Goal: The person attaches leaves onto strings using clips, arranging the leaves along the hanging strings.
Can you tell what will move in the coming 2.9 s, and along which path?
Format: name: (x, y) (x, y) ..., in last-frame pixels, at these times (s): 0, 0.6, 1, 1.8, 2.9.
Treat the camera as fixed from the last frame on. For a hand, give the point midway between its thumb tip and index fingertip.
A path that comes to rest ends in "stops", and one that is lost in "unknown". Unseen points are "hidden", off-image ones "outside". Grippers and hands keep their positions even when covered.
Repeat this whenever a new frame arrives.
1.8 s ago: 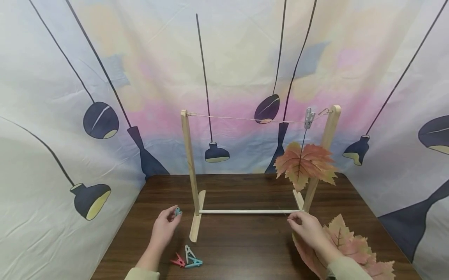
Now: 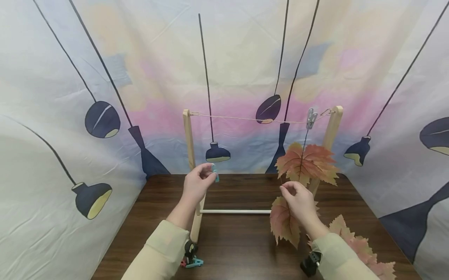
teal clothes clip: (215, 173) (228, 154) (234, 146) (249, 122) (274, 111)
orange maple leaf: (284, 219) (277, 208) (277, 199) (275, 187) (274, 173)
left hand: (209, 170) (222, 152) (230, 142) (245, 118) (270, 105)
right hand: (277, 188) (273, 176) (274, 167) (274, 156) (275, 141)

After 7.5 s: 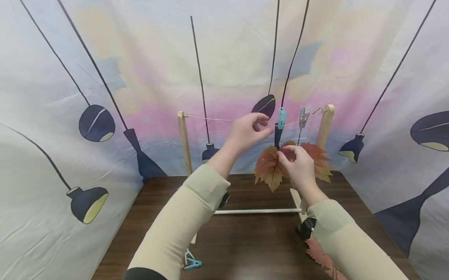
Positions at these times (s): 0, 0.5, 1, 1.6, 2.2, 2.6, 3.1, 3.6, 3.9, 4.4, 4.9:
left hand: (266, 125) (261, 146) (250, 164) (243, 182) (239, 195) (234, 201) (226, 207) (219, 216) (216, 219) (207, 222) (205, 231)
right hand: (276, 151) (275, 160) (281, 168) (281, 182) (287, 194) (293, 197) (295, 200) (291, 210) (291, 216) (294, 222) (292, 227)

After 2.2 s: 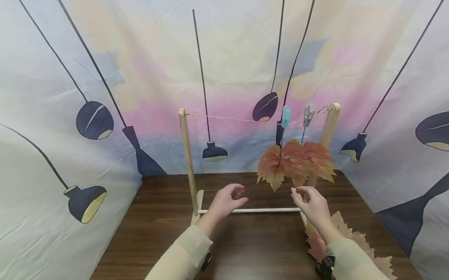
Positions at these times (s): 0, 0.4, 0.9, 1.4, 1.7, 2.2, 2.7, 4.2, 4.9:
left hand: (240, 195) (235, 200) (227, 206) (220, 215) (217, 218) (208, 222) (206, 231) (188, 259) (188, 261)
right hand: (289, 194) (295, 196) (298, 200) (294, 210) (294, 216) (296, 221) (294, 227) (303, 242) (303, 242)

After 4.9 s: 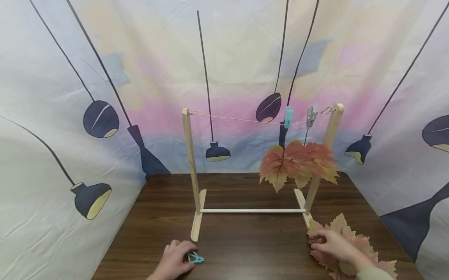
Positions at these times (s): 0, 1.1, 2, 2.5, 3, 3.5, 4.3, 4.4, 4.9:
teal clothes clip: (197, 260) (199, 254) (199, 254) (199, 254) (201, 252) (201, 249) stops
orange maple leaf: (326, 250) (326, 250) (326, 250) (326, 250) (326, 250) (326, 250) (329, 244) (329, 243) (328, 237)
left hand: (190, 260) (194, 257) (179, 259) (187, 258) (192, 258) (192, 251) stops
right hand: (305, 244) (308, 246) (309, 246) (309, 246) (310, 247) (314, 249) (319, 261) (318, 259) (315, 249)

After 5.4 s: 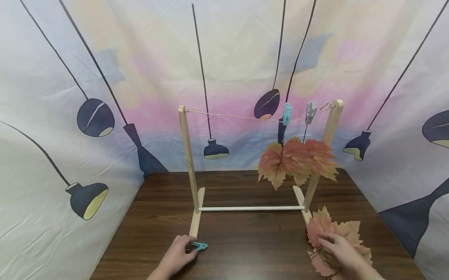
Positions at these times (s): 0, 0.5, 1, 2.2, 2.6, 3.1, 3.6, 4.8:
teal clothes clip: (200, 247) (200, 243) (202, 236) (202, 229) (201, 223) (202, 219) (201, 211) (207, 190)
orange maple leaf: (326, 232) (328, 233) (327, 233) (326, 228) (323, 227) (321, 233) (320, 235) (291, 228)
pile of maple leaves: (351, 240) (346, 254) stops
left hand: (192, 249) (191, 245) (195, 237) (195, 230) (193, 222) (194, 217) (195, 210) (202, 188)
right hand: (313, 238) (303, 257) (303, 262) (302, 236) (305, 220) (305, 210) (300, 202) (287, 191)

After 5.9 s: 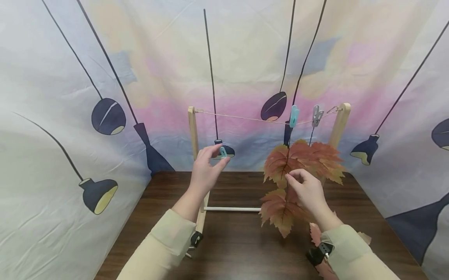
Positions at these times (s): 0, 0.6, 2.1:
teal clothes clip: (223, 152) (220, 133) (250, 104)
orange maple leaf: (282, 210) (280, 200) (262, 178)
left hand: (220, 152) (217, 130) (247, 95)
right hand: (283, 176) (282, 166) (258, 142)

